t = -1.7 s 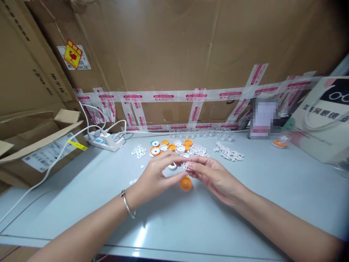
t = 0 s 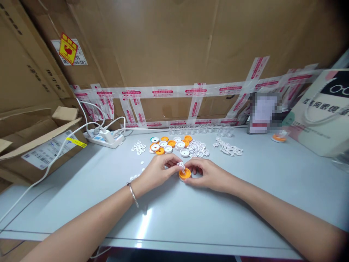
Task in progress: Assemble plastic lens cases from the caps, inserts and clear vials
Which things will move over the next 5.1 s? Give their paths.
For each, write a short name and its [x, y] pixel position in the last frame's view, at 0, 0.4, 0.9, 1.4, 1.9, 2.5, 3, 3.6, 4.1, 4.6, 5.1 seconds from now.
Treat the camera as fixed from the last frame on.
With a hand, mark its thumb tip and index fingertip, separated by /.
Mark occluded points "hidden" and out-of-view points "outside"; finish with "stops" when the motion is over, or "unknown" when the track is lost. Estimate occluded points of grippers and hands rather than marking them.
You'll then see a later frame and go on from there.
white lens basket insert: [181, 167] [183, 168] [184, 169] [185, 169] [185, 170] [184, 170] [185, 170] [185, 171] [187, 163] [186, 155] [185, 154]
orange cap with white base: [185, 175] [184, 175] [185, 175] [186, 176] [184, 173] [182, 174] [183, 174] [183, 176] [185, 169] [183, 163] [181, 163]
clear plastic vial: hidden hidden hidden hidden hidden hidden hidden [224, 122] [190, 152] stops
left hand: [183, 167]/[184, 166] [185, 169]/[188, 168] [185, 173]/[188, 171] [186, 174]/[190, 168] [187, 182]/[187, 171] [187, 183]/[185, 171] [189, 182]/[185, 174] [188, 181]/[186, 174] [193, 176]/[194, 169] [188, 168]/[182, 154] [186, 166]/[183, 158]
right hand: [187, 180]/[183, 174] [186, 180]/[184, 176] [186, 181]/[182, 175] [186, 180]/[184, 176] [183, 184]/[183, 174] [233, 124]/[232, 123] [222, 133]/[221, 131] [224, 123]/[226, 120] [195, 151]/[194, 144] [191, 153]/[191, 147] [191, 155]/[191, 151]

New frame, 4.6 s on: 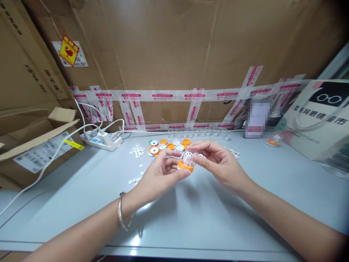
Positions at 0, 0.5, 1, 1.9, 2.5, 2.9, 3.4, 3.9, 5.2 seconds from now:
white lens basket insert: [187, 158] [187, 158] [186, 158] [187, 164] [190, 163] [189, 163] [182, 153] [184, 156] [180, 165]
clear plastic vial: [188, 156] [189, 156] [187, 157] [189, 163] [191, 162] [190, 162] [182, 151] [184, 154] [179, 166]
left hand: [189, 171]/[183, 157] [187, 169]/[184, 161] [188, 169]/[184, 161] [188, 174]/[185, 166] [186, 170]/[185, 165] [186, 171]/[183, 167] [185, 167]/[177, 161] [184, 176]/[179, 168] [181, 170]/[184, 156]
right hand: [193, 157]/[192, 151] [193, 158]/[193, 154] [190, 160]/[194, 156] [190, 165]/[196, 165] [195, 168]/[189, 159] [193, 166]/[187, 157] [192, 169]/[188, 156] [195, 173]/[189, 164] [189, 163]/[184, 162]

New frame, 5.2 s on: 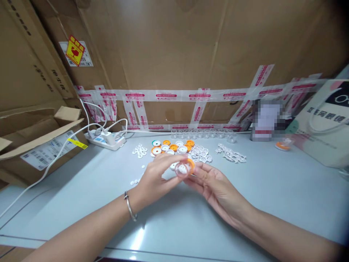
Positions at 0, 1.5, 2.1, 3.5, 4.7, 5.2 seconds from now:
white lens basket insert: [183, 169] [185, 169] [182, 175] [189, 158] stops
orange cap with white base: [188, 166] [190, 168] [186, 177] [190, 167] stops
clear plastic vial: [182, 170] [183, 169] [181, 175] [188, 156] stops
left hand: [184, 173]/[188, 159] [186, 177]/[190, 166] [183, 181]/[185, 174] [191, 169]/[191, 163] [192, 170]/[192, 164] [191, 170]/[187, 159]
right hand: [193, 166]/[188, 165] [192, 166]/[192, 169] [188, 172]/[184, 175] [196, 165]/[186, 163] [195, 167]/[189, 162] [195, 164]/[191, 161]

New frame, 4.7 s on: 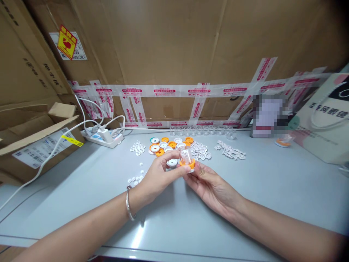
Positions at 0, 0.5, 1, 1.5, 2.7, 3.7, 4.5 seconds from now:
white lens basket insert: [186, 157] [186, 156] [185, 157] [182, 155] [281, 143] hidden [273, 138]
orange cap with white base: [188, 165] [187, 162] [188, 164] [186, 161] [281, 148] hidden [271, 143]
clear plastic vial: [185, 155] [186, 154] [184, 155] [181, 152] [281, 141] hidden [274, 137]
left hand: [190, 167]/[190, 161] [189, 167]/[185, 157] [188, 169]/[188, 158] [187, 166]/[189, 160] [185, 173]/[189, 164] [135, 153]/[138, 156] [156, 152]/[159, 154]
right hand: [193, 164]/[187, 159] [193, 161]/[189, 158] [194, 163]/[190, 159] [193, 163]/[189, 158] [276, 150]/[283, 147] unknown

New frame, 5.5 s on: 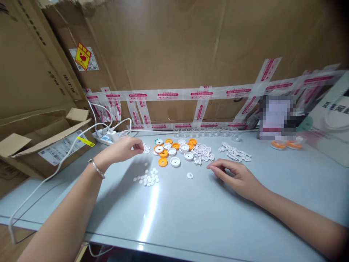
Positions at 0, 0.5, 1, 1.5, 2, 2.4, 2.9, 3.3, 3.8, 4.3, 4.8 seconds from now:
orange cap: [163, 162] [164, 162] [194, 172] [191, 173] [189, 173] [189, 173] [189, 173] [189, 172] [190, 175] [189, 176] [190, 178]
left hand: [145, 151]/[145, 153] [161, 164]/[163, 166] [184, 170]/[189, 176] [182, 171]/[187, 177] [157, 148]/[161, 151] [128, 162]/[129, 162] [131, 162]/[132, 165] [142, 158]/[143, 161] [188, 172]/[192, 174] [186, 172]/[188, 174] [186, 175]/[188, 178]
right hand: [213, 168]/[209, 171] [212, 169]/[209, 173] [211, 170]/[207, 174] [208, 174]/[205, 178] [196, 177]/[193, 169] [194, 178]/[189, 166] [194, 177]/[189, 166] [191, 176]/[188, 170] [192, 179]/[188, 172] [193, 181]/[187, 172] [192, 182]/[188, 174]

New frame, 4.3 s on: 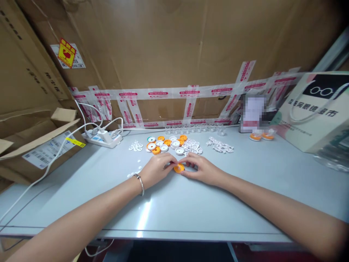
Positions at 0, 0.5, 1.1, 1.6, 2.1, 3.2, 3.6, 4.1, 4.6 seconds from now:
left hand: [176, 165]/[178, 167] [176, 168]/[178, 170] [176, 167]/[179, 170] [173, 167]/[179, 167] [172, 172]/[180, 168] [170, 172]/[179, 171] [170, 170]/[178, 168] [137, 161]/[140, 162] [140, 161]/[140, 162]

